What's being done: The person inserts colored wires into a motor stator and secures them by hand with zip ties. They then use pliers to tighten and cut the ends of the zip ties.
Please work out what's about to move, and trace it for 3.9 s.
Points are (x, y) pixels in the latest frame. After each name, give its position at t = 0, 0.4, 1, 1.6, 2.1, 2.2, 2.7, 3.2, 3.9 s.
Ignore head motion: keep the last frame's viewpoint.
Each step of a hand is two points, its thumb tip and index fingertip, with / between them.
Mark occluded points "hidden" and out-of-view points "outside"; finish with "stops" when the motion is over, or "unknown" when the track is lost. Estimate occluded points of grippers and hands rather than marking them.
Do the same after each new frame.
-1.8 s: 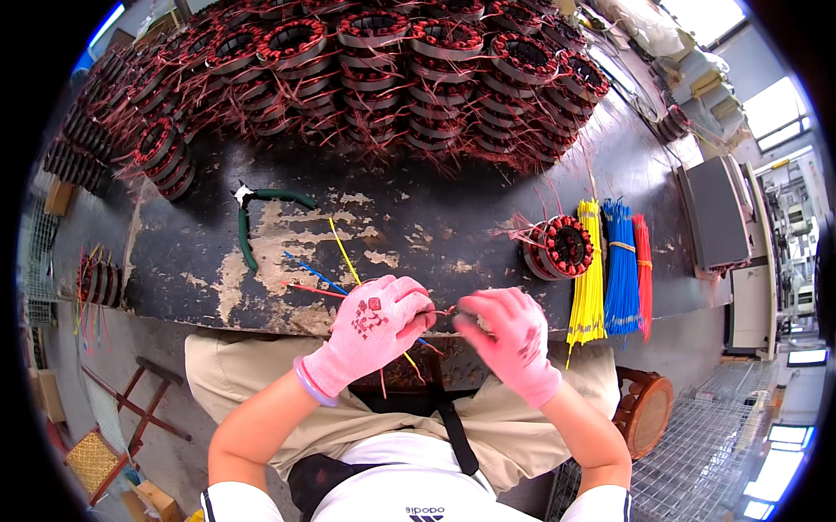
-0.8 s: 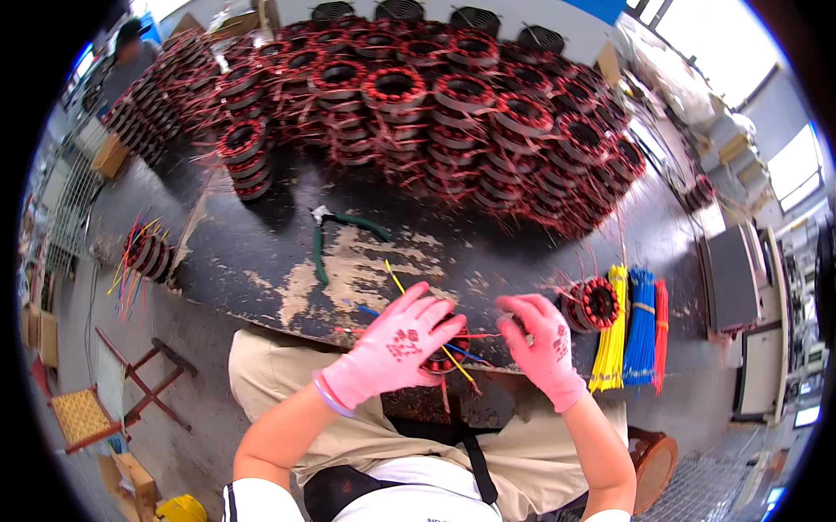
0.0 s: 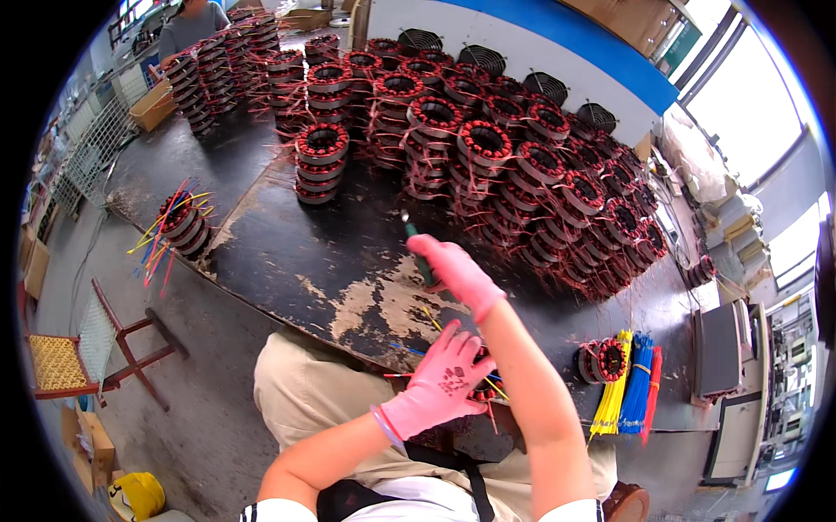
red-wound stator with colored wires: (470, 378) (451, 331) (448, 329) (445, 328) (446, 331) (446, 330) (446, 334) (446, 334) (439, 331)
green-handled cutting pliers: (417, 244) (553, 355) (510, 380) (522, 376) (505, 381) (505, 380) (512, 390) (505, 384) (502, 383)
left hand: (483, 408)/(491, 354) (444, 368)/(465, 308) (432, 363)/(466, 307) (432, 360)/(455, 300) (431, 364)/(463, 308) (431, 364)/(463, 308) (441, 367)/(462, 305) (439, 366)/(461, 305) (451, 361)/(432, 297)
right hand: (412, 241)/(415, 259) (541, 382)/(522, 370) (513, 386)/(486, 397) (525, 386)/(498, 393) (509, 390)/(482, 402) (509, 387)/(484, 400) (518, 401)/(490, 411) (511, 392)/(486, 406) (509, 391)/(481, 403)

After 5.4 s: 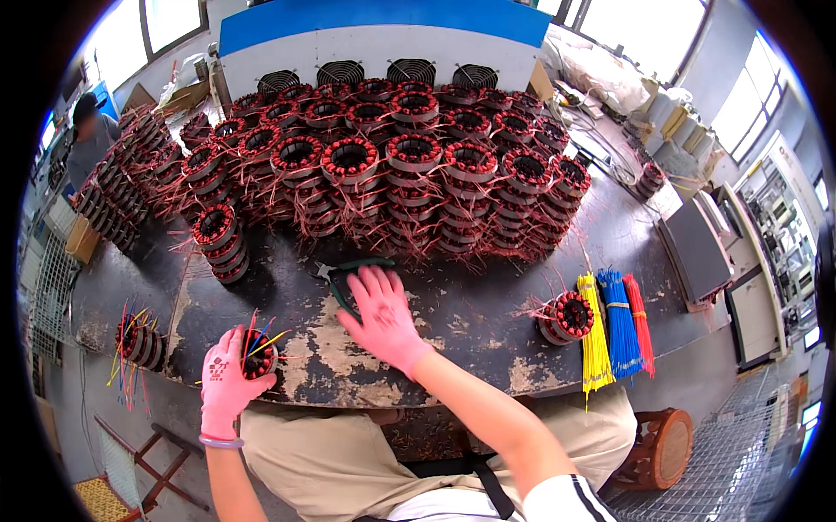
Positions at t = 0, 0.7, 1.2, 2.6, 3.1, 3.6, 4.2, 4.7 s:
red-wound stator with colored wires: (255, 354) (112, 344) (122, 330) (135, 335) stops
red-wound motor stator: (573, 315) (573, 315) (573, 315) (462, 364) (460, 380) (454, 383) (427, 390) (429, 392)
yellow wire: hidden hidden hidden hidden (588, 401) (421, 385) (404, 374) (401, 375)
left hand: (269, 381)/(237, 327) (146, 358)/(100, 318) (141, 333)/(111, 309) (475, 381)/(468, 348) (438, 402)/(458, 383) (459, 385)/(470, 371) (440, 373)/(450, 358) (444, 368)/(453, 352)
right hand: (341, 314)/(353, 273) (433, 353)/(429, 332) (439, 357)/(434, 333) (477, 399)/(491, 377) (575, 437)/(569, 446) (499, 379)/(499, 366) (477, 385)/(477, 376) (446, 364)/(445, 372)

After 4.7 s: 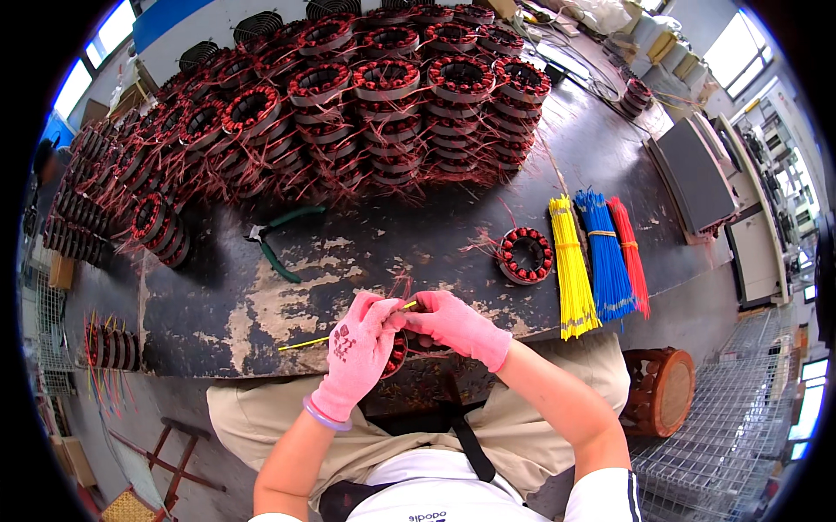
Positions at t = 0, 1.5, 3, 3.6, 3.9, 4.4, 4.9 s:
left hand: (390, 321)/(397, 302) (380, 298)/(378, 285) (392, 307)/(389, 291) (396, 324)/(400, 311) (396, 326)/(400, 310) (404, 329)/(403, 316) (411, 331)/(408, 318)
right hand: (396, 315)/(398, 323) (393, 337)/(401, 333) (404, 317)/(398, 315) (433, 320)/(428, 313) (434, 329)/(430, 319) (429, 319)/(423, 309) (432, 317)/(425, 307)

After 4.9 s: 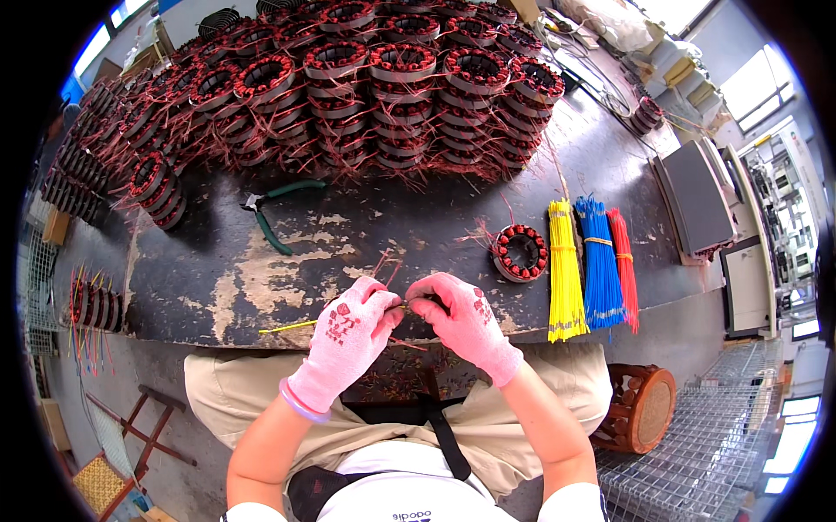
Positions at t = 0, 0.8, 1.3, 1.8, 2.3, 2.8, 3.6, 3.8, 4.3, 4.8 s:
left hand: (397, 317)/(395, 304) (398, 322)/(399, 311) (401, 325)/(400, 313) (401, 327)/(402, 314) (403, 329)/(404, 315) (404, 329)/(404, 318) stops
right hand: (420, 305)/(413, 294) (417, 323)/(411, 315) (413, 307)/(415, 314) (422, 325)/(417, 328) (422, 319)/(424, 317) (435, 322)/(436, 334) (420, 324)/(428, 321) (420, 328)/(424, 316) (425, 336)/(427, 325) (425, 335)/(421, 318)

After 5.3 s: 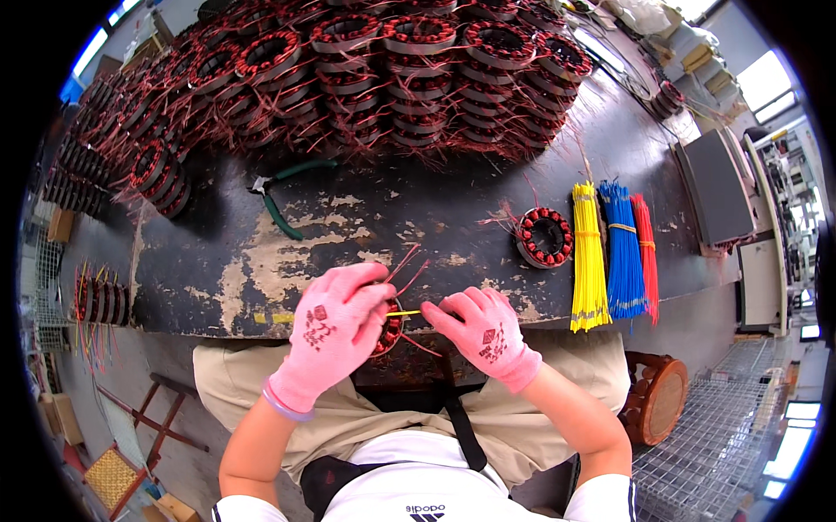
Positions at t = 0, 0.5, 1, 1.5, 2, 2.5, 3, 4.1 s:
yellow wire: (340, 317) (364, 312) (376, 313) (373, 319) (339, 322) (346, 307) (348, 309) (354, 309)
blue wire: hidden hidden (641, 311) (342, 320) (352, 318) (335, 309) (343, 313) (351, 313)
left hand: (380, 307)/(394, 290) (378, 286)/(382, 274) (382, 291)/(389, 262) (388, 316)/(408, 296) (385, 294)/(400, 264) (408, 306)/(410, 291) (420, 312)/(416, 297) (427, 319)/(423, 305)
right hand: (448, 328)/(424, 308) (551, 308)/(560, 312) (630, 348)/(619, 361) (464, 315)/(467, 292) (408, 295)/(407, 290) (442, 306)/(439, 294) (438, 295)/(434, 285) (439, 308)/(442, 300)

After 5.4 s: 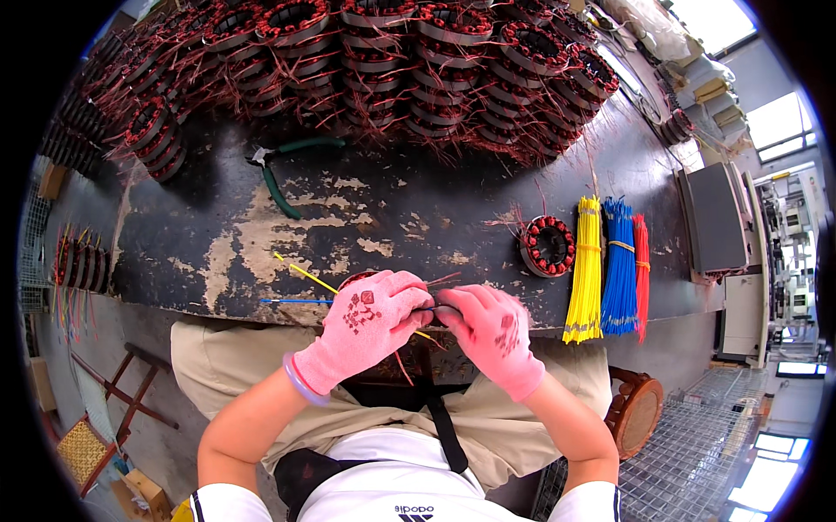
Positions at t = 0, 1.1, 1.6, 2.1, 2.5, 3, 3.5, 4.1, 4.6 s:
red-wound motor stator: (370, 307) (368, 307) (368, 307) (369, 306) (369, 307) (367, 307) (375, 310) (369, 307) (388, 313)
yellow wire: (346, 298) (347, 298) (346, 297) (347, 296) (348, 297) (345, 297) (348, 293) (351, 296) (368, 304)
blue wire: (344, 303) (343, 303) (343, 302) (345, 301) (344, 301) (341, 301) (338, 304) (345, 298) (368, 306)
red wire: hidden hidden hidden hidden hidden hidden hidden (633, 292) (669, 332)
left hand: (421, 319)/(423, 307) (421, 323)/(421, 310) (421, 322)/(422, 309) (420, 321)/(421, 308) (421, 321)/(421, 310) (421, 320)/(419, 308) (390, 296)/(405, 270) (371, 286)/(388, 264) (388, 296)/(400, 262)
right hand: (437, 320)/(445, 298) (439, 313)/(439, 318) (440, 312)/(437, 294) (451, 326)/(449, 314) (446, 311)/(445, 315) (442, 326)/(434, 309) (438, 316)/(417, 300) (637, 336)/(626, 350) (663, 379)/(654, 388)

